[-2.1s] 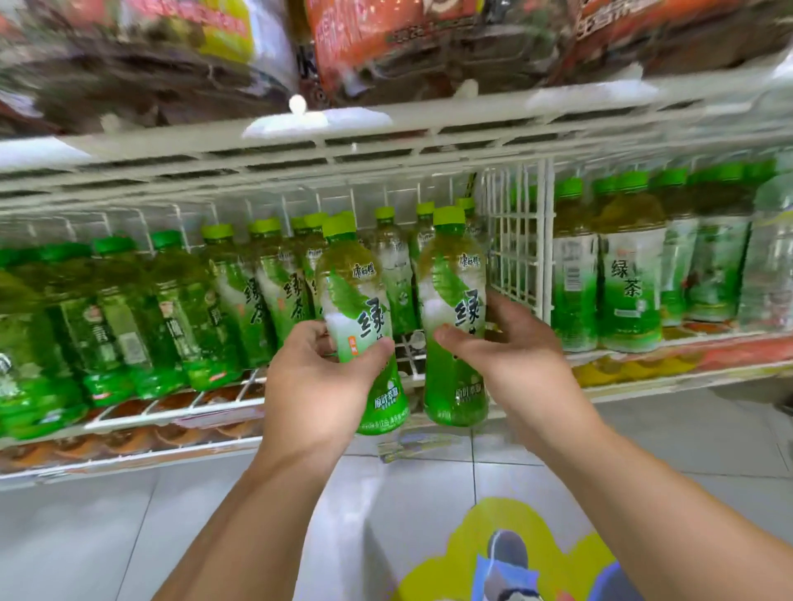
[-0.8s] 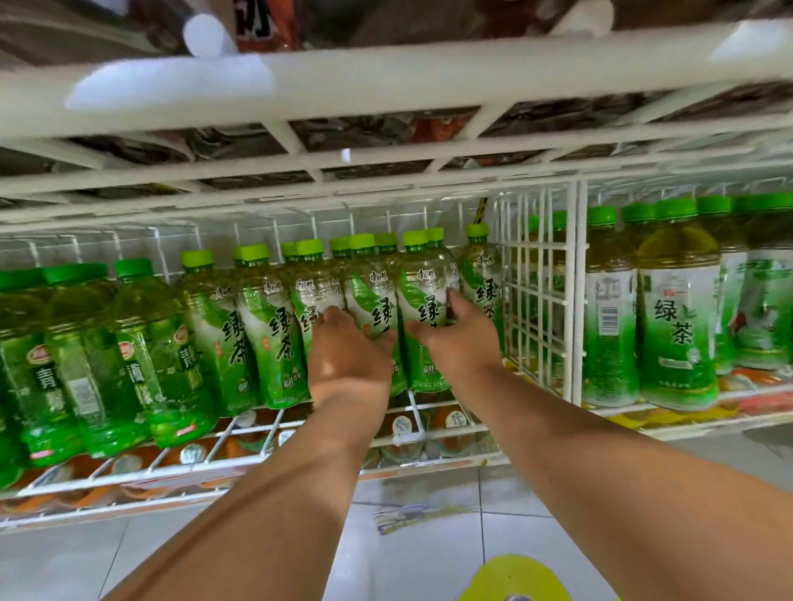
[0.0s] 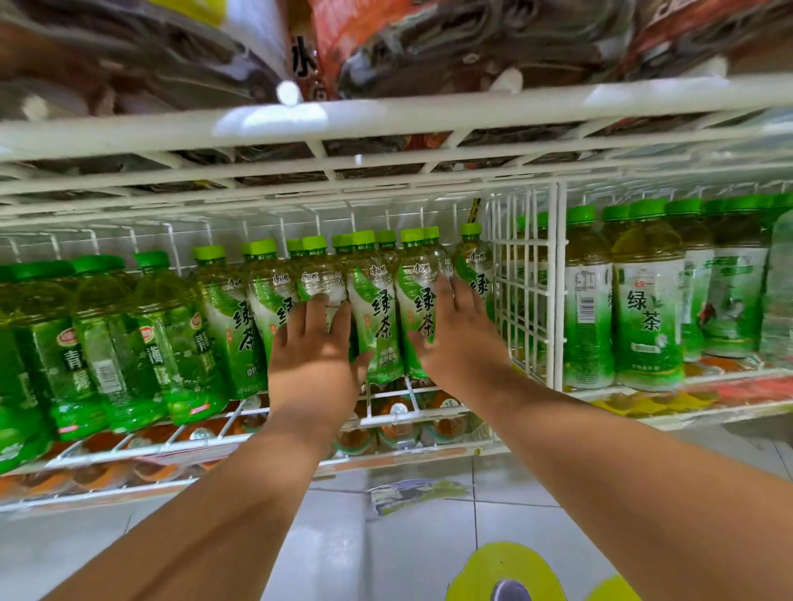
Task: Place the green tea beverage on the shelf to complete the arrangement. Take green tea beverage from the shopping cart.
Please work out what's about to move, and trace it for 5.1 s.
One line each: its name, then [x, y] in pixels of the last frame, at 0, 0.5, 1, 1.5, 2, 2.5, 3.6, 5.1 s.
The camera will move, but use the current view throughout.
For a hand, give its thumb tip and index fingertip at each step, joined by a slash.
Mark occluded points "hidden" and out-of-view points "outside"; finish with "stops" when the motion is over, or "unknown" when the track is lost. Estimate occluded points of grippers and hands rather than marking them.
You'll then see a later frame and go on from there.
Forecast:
left hand: [365, 354]/[340, 308] [356, 370]/[328, 304] [339, 433]/[283, 314] unknown
right hand: [410, 328]/[443, 266] [420, 364]/[426, 290] [464, 428]/[483, 304] unknown

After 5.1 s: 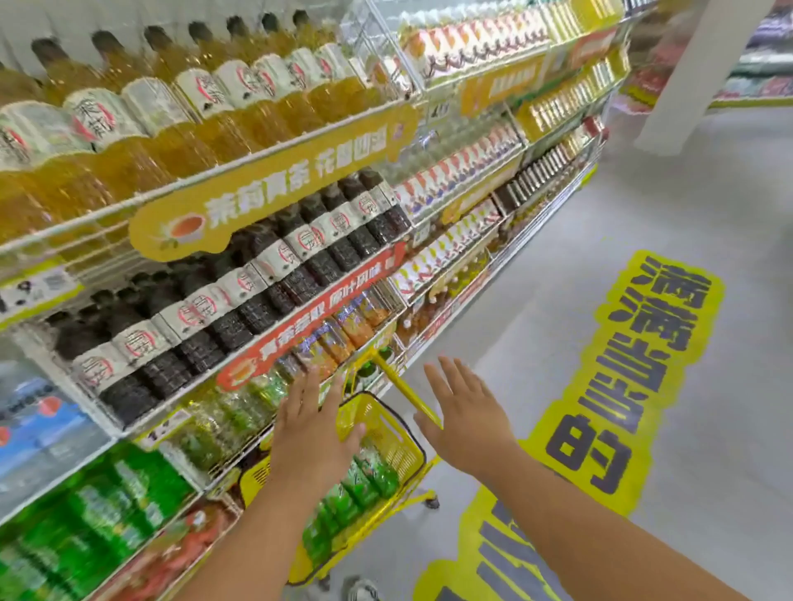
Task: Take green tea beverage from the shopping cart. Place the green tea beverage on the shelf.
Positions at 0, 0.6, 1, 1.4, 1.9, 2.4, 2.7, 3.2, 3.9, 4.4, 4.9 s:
green tea bottle: hidden [337, 431] [337, 431] [332, 461] [332, 469] [328, 455] [321, 429] [298, 346] [93, 136] outside [121, 138]
green tea bottle: hidden hidden [362, 439] [369, 460] [372, 463] [368, 450] [367, 426] [342, 348] [229, 165] [167, 91] [204, 176]
left hand: [360, 413]/[334, 363] [335, 406]/[305, 380] [339, 451]/[309, 439] [343, 483]/[315, 482] [344, 484]/[327, 498] [338, 474]/[325, 484] [328, 451]/[317, 460] [302, 371]/[288, 385] [151, 190]/[121, 203] [83, 154]/[41, 181] [123, 215]/[93, 240]
right hand: [414, 406]/[428, 356] [362, 408]/[358, 373] [362, 444]/[356, 416] [369, 467]/[371, 447] [366, 473]/[374, 461] [364, 458]/[370, 450] [361, 435]/[366, 427] [332, 356]/[338, 349] [208, 172]/[225, 160] [142, 97]/[165, 76] [179, 187]/[178, 172]

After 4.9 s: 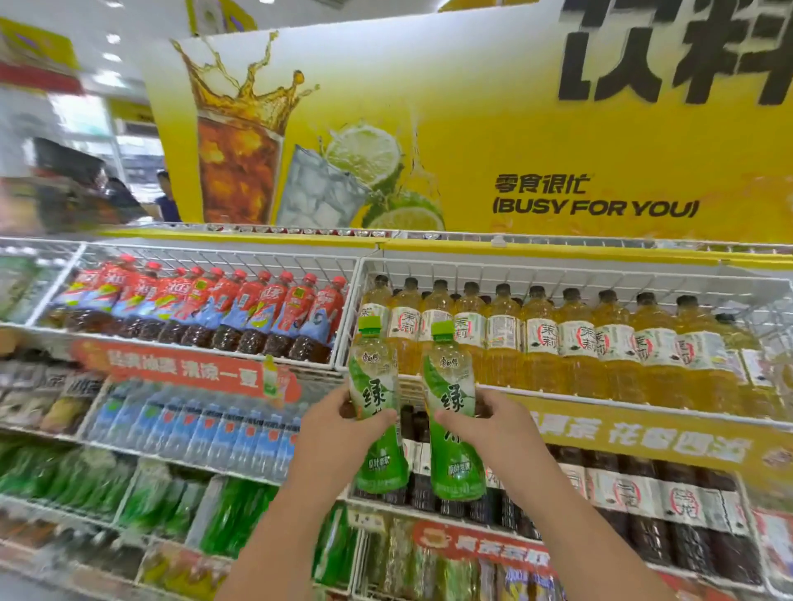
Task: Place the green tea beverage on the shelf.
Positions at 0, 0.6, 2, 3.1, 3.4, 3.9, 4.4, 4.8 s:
green tea bottle: [377, 404] [67, 465] outside outside outside [12, 480] [30, 473] [33, 476]
green tea bottle: [452, 410] [183, 443] outside outside [4, 510] [71, 493] [127, 479] [139, 483]
left hand: [396, 407]/[375, 411] [108, 459]/[73, 462] outside outside outside [18, 495]/[23, 487] [37, 486]/[39, 481] [41, 489]/[43, 483]
right hand: [433, 408]/[447, 395] [161, 449]/[181, 437] outside outside outside/[4, 511] [64, 492]/[69, 499] [122, 480]/[123, 485] [131, 483]/[139, 487]

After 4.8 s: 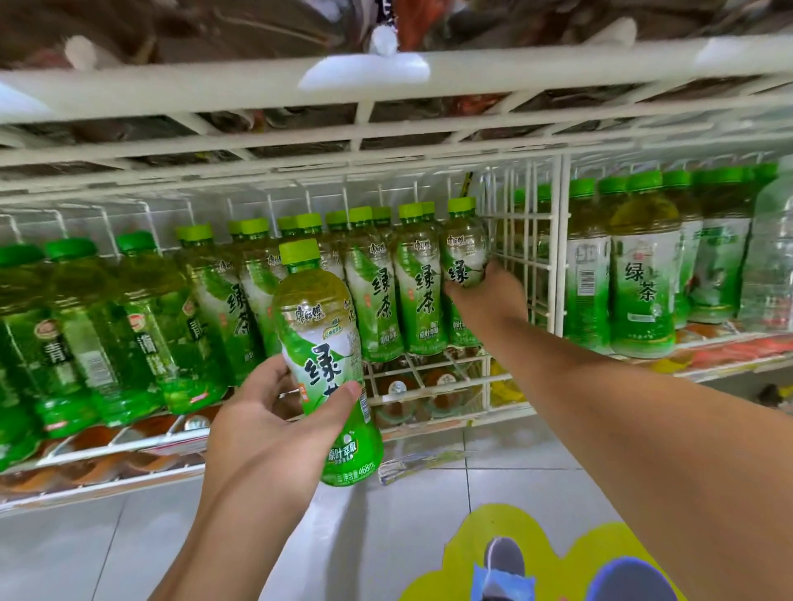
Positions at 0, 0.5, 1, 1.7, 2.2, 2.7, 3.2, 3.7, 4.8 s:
green tea bottle: [325, 363] [346, 352] [387, 351] [479, 282] [499, 274] [504, 272] [511, 273] [511, 273] hidden
left hand: [349, 380]/[327, 364] [369, 366]/[349, 348] [406, 388]/[384, 342] [350, 398]/[309, 327] [351, 398]/[308, 326] [341, 397]/[299, 330] [340, 384]/[295, 312] [262, 481]/[188, 355] unknown
right hand: [447, 281]/[471, 281] [434, 311]/[449, 288] [363, 359]/[375, 351] [451, 273]/[483, 278] [471, 269]/[511, 276] [509, 292]/[524, 256] [446, 353]/[460, 298] [406, 418]/[438, 307] unknown

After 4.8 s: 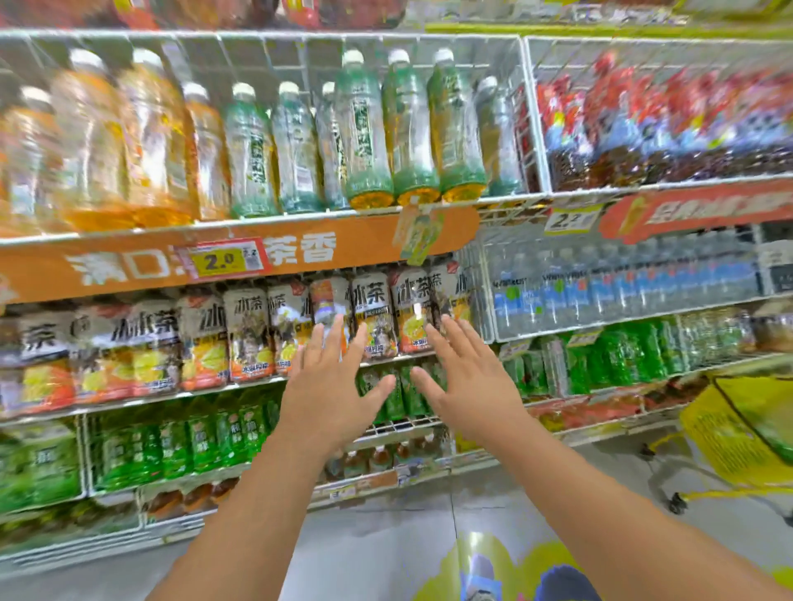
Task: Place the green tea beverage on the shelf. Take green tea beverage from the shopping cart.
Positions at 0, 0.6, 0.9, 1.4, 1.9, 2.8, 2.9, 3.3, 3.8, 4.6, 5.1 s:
green tea bottle: hidden hidden hidden hidden hidden hidden hidden hidden outside [724, 430] [711, 442]
green tea bottle: hidden hidden hidden hidden hidden hidden hidden hidden outside [768, 430] [765, 434]
left hand: [393, 373]/[363, 319] [470, 317]/[446, 255] [601, 354]/[572, 284] outside outside outside outside outside outside [742, 436]/[709, 424] [732, 450]/[710, 449]
right hand: [414, 366]/[430, 321] [499, 323]/[527, 275] [656, 361]/[679, 312] outside outside outside outside outside outside [773, 432]/[769, 421] [764, 438]/[769, 438]

